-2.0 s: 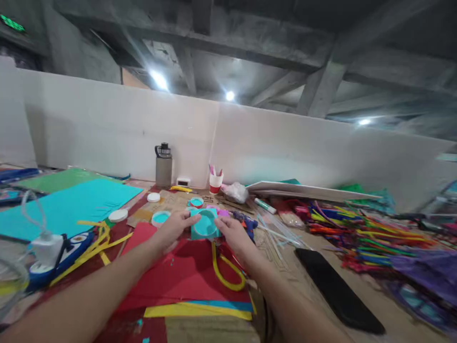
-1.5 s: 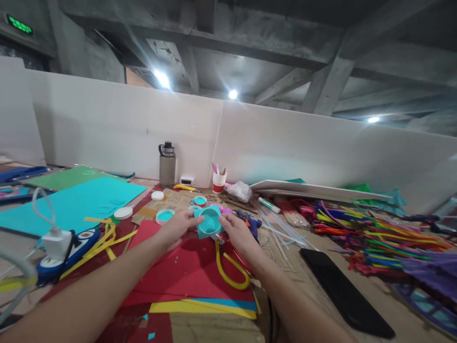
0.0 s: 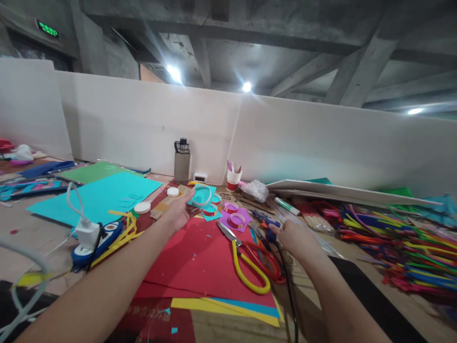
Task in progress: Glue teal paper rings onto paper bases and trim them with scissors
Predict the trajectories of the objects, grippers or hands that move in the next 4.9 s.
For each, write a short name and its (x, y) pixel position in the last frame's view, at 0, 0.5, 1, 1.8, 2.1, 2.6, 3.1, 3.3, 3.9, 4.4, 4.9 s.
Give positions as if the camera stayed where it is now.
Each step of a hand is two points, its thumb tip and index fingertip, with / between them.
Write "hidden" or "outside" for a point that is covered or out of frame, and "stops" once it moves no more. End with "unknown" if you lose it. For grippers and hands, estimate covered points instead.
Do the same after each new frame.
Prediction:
teal paper ring on square base: (203, 197) (210, 204) (209, 205) (215, 211) (219, 213) (219, 215) (220, 216) (221, 217) (221, 216) stops
blue hot glue gun: (268, 223) (277, 210) (286, 198) (246, 213) (242, 215) (242, 215) (242, 217) (244, 214) (242, 216) (245, 214) (241, 218)
left hand: (195, 190)/(197, 194) (202, 200)/(206, 200) (203, 201)/(207, 200) (211, 205)/(215, 206) (215, 207)/(219, 206) (212, 205)/(220, 206) (214, 206)/(219, 207) stops

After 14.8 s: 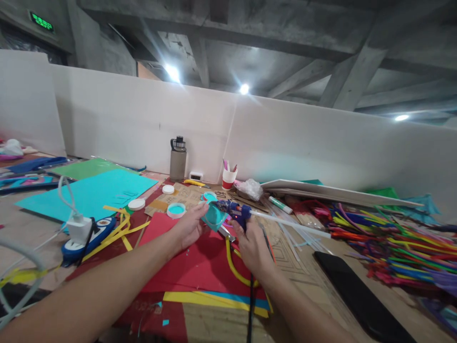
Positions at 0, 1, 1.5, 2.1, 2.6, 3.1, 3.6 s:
teal paper ring on square base: (214, 216) (211, 214) (213, 214) (214, 211) (212, 209) (213, 206) (213, 213)

